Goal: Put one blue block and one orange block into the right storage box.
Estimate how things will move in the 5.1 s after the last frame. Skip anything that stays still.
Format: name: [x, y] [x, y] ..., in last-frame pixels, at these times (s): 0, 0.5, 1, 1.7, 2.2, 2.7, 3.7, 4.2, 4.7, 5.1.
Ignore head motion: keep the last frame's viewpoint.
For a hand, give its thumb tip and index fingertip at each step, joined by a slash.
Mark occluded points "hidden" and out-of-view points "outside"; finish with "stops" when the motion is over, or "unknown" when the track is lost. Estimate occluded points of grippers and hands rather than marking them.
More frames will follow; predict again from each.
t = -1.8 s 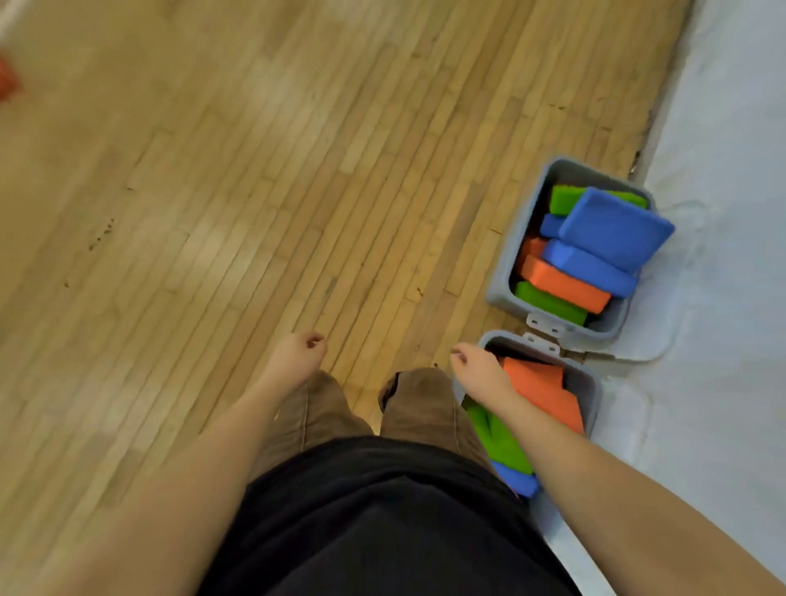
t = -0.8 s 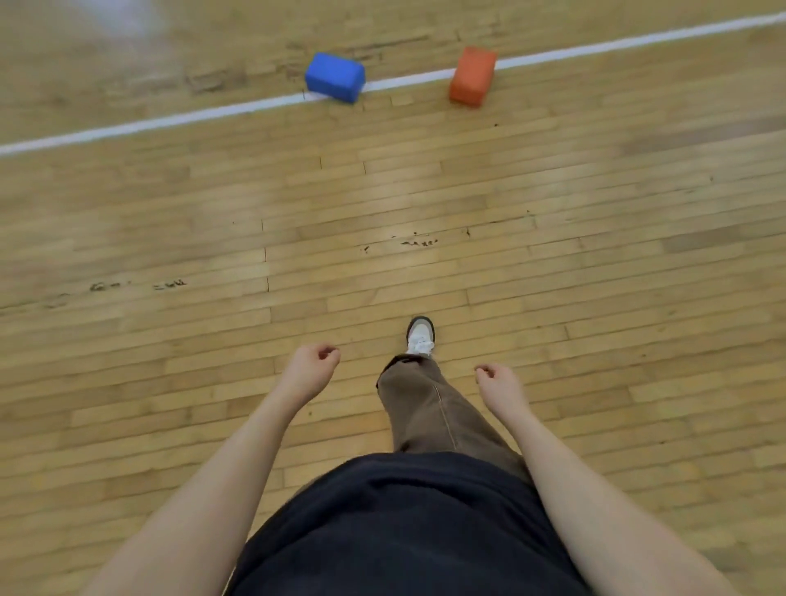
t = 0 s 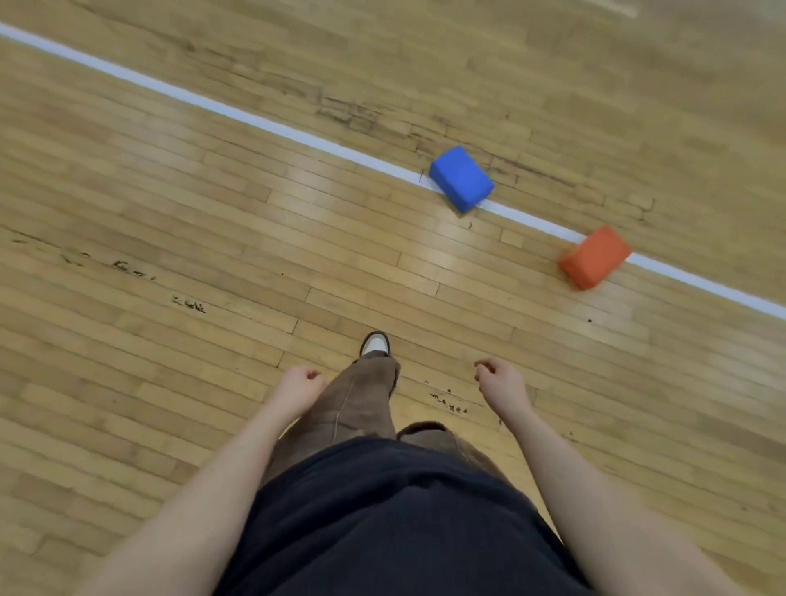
blue foam block: [461, 178] [461, 178] [461, 178] [463, 177] [466, 173] [498, 145] [568, 209] [550, 202] [543, 203] [546, 191]
orange foam block: [594, 257] [594, 257] [594, 257] [594, 257] [594, 257] [594, 257] [598, 260] [571, 224] [569, 220] [572, 205]
left hand: [325, 374]/[321, 371] [425, 151]/[421, 159] [476, 65]/[475, 63] [454, 177]/[459, 159] [457, 172]/[460, 156] [484, 153]/[500, 129] [567, 216]/[573, 197] [554, 205]/[558, 188] [540, 211]/[548, 192] [544, 194]/[550, 180]
right hand: [483, 365]/[476, 363] [516, 237]/[513, 241] [523, 99]/[518, 103] [466, 180]/[477, 176] [463, 181]/[477, 173] [504, 149]/[514, 144] [577, 245]/[596, 240] [572, 222]/[579, 215] [548, 220]/[574, 213] [558, 205]/[576, 197]

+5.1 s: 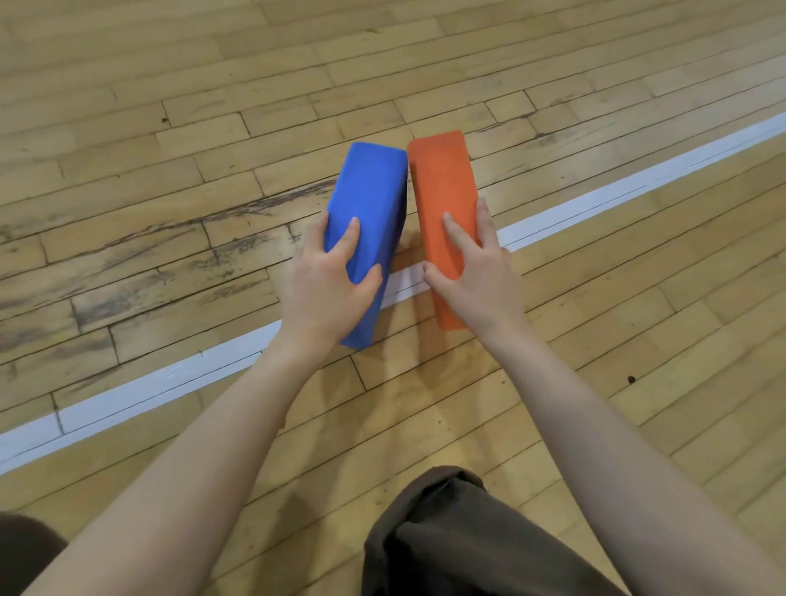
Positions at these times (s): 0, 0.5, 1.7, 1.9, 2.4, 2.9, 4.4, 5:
blue foam block: [366, 240] outside hidden hidden hidden hidden hidden hidden

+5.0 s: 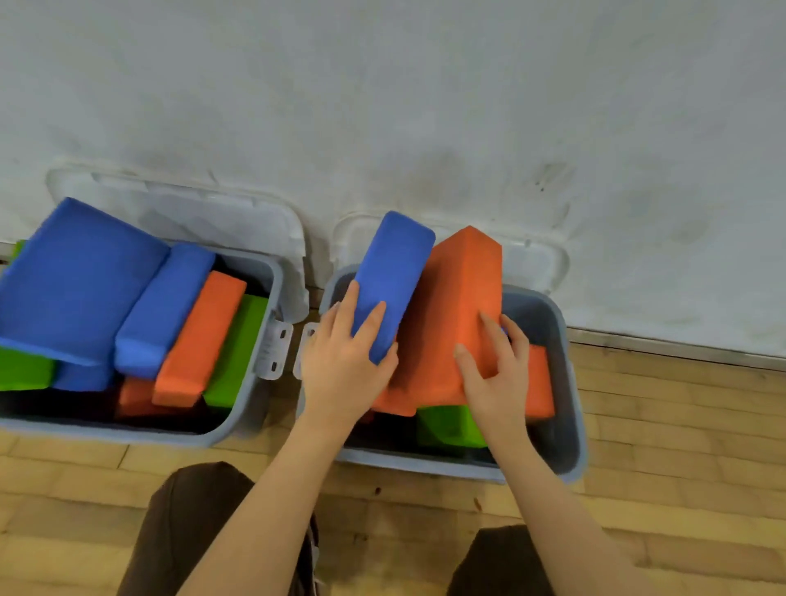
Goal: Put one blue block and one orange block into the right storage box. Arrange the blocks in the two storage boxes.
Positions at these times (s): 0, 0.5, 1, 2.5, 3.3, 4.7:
blue foam block: [382, 295] [392, 339] [392, 329] [277, 304] [307, 311] [307, 311]
orange foam block: [451, 317] [490, 385] [480, 359] [367, 292] [248, 291] [247, 307]
orange foam block: [393, 399] [393, 399] [393, 399] [393, 399] [393, 399] [390, 352]
green foam block: [452, 421] [452, 421] [452, 421] [452, 421] [452, 421] [445, 350]
left hand: [390, 346]/[382, 320] [414, 394]/[386, 345] [405, 362]/[369, 327] [345, 336]/[321, 286] [272, 330]/[241, 294] [409, 406]/[391, 352]
right hand: [458, 347]/[479, 312] [454, 416]/[481, 352] [436, 396]/[464, 342] [379, 325]/[397, 295] [306, 309]/[302, 280] [429, 381]/[444, 343]

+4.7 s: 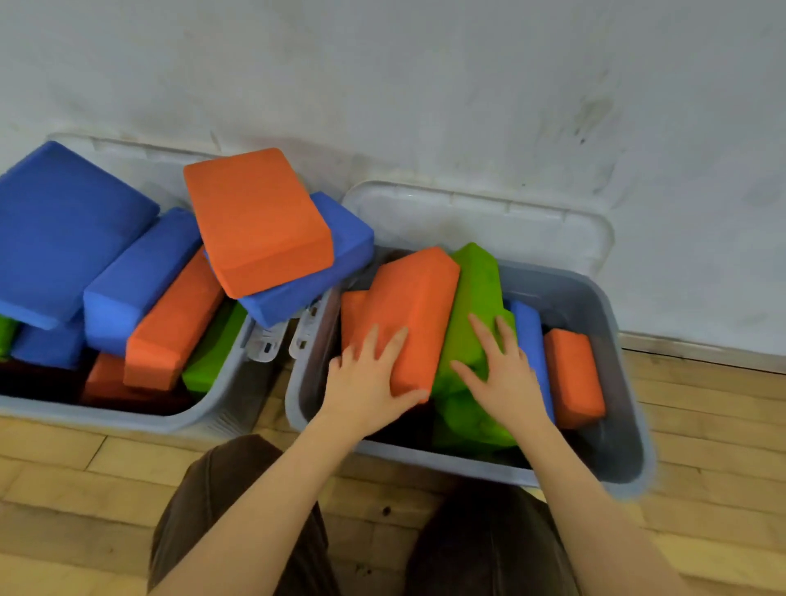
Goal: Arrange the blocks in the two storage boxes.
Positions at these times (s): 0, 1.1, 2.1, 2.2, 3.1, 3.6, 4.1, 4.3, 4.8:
orange foam block: [403, 320] [350, 138] [258, 189] stops
green foam block: [472, 320] [457, 194] [372, 124] [347, 98] [222, 98] [220, 128] stops
orange foam block: [352, 317] [352, 317] [352, 317] [352, 317] [352, 317] [352, 317] [367, 347] [370, 347] [378, 361]
left hand: [426, 386]/[404, 322] [350, 223]/[352, 170] [349, 232]/[311, 128] [324, 191]/[279, 105] [213, 151]/[202, 113] [363, 334]/[363, 315] [381, 328]/[379, 293] [383, 319]/[377, 285] [381, 345]/[384, 315]
right hand: [452, 361]/[469, 317] [464, 227]/[498, 179] [406, 161]/[431, 103] [381, 140]/[401, 74] [285, 147]/[298, 103] [396, 350]/[404, 315] [400, 394]/[403, 362] [407, 373]/[408, 355] [413, 355]/[415, 345]

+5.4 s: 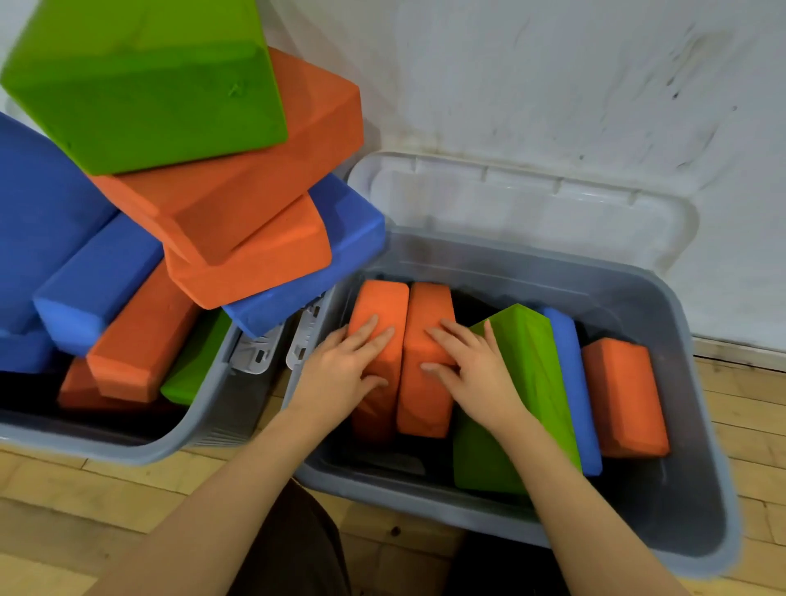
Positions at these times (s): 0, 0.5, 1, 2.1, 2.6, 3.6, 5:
orange foam block: [378, 356] [371, 336] [370, 316] [383, 309] [379, 305] [388, 309] [388, 309]
orange foam block: [426, 359] [424, 356] [435, 322] [428, 314] [426, 307] [435, 314] [435, 314]
green foam block: [516, 399] [516, 399] [516, 399] [516, 399] [516, 399] [477, 389] [509, 361]
blue foam block: [574, 388] [574, 388] [574, 388] [574, 388] [574, 388] [552, 385] [611, 375]
left hand: [377, 394]/[387, 335] [389, 371]/[389, 340] [422, 371]/[414, 319] [388, 353]/[400, 288] [376, 374]/[386, 309] [475, 451]/[480, 378] [510, 420]/[513, 326]
right hand: [423, 360]/[430, 327] [429, 319]/[432, 293] [441, 336]/[449, 297] [420, 356]/[429, 304] [421, 365]/[418, 307] [496, 453]/[529, 362] [551, 395]/[570, 339]

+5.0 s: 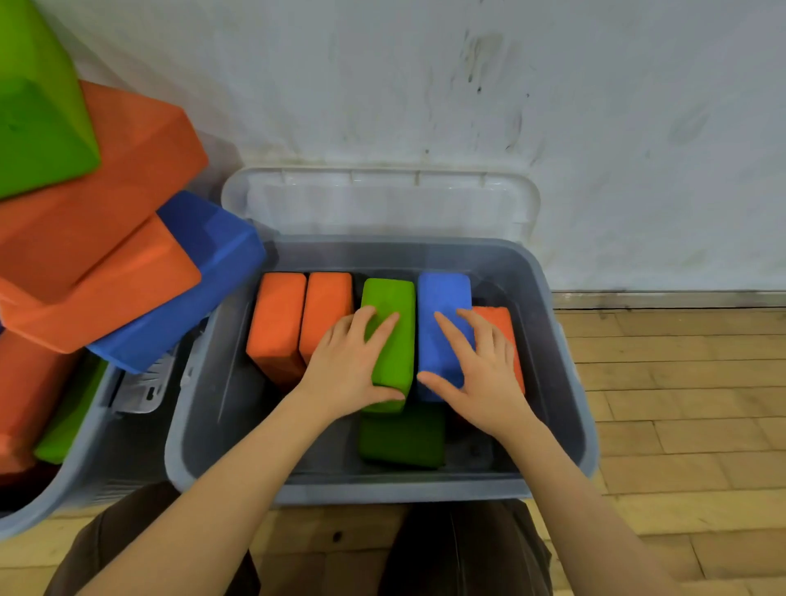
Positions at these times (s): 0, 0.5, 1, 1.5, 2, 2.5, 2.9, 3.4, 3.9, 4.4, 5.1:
orange foam block: [276, 326] [276, 326] [276, 326] [276, 326] [276, 326] [276, 326] [276, 326] [276, 326] [276, 326] [267, 300] [259, 304]
orange foam block: [325, 320] [325, 320] [325, 320] [325, 320] [325, 320] [325, 320] [325, 320] [325, 320] [325, 320] [318, 303] [308, 299]
green foam block: [387, 344] [389, 349] [342, 335] [215, 385] [227, 386] [237, 388] [257, 395] [275, 404] [280, 409] [276, 421] [277, 427]
blue foam block: [443, 334] [443, 338] [426, 327] [289, 417] [287, 398] [281, 409] [308, 395] [324, 404] stops
left hand: [401, 398]/[391, 311] [411, 393]/[400, 308] [357, 416]/[340, 296] [203, 408]/[161, 308] [217, 457]/[217, 377] [243, 361]/[231, 314] [256, 358]/[262, 315] [277, 368]/[280, 329] [296, 342]/[277, 313] [284, 346]/[273, 321] [282, 355]/[274, 324]
right hand: [422, 366]/[439, 313] [425, 362]/[431, 310] [395, 364]/[405, 284] [249, 403]/[267, 312] [261, 427]/[266, 358] [261, 377]/[283, 318] [280, 346]/[297, 312] [301, 368]/[313, 332] [327, 313]/[318, 299] [292, 305]/[283, 284] [289, 307]/[286, 286]

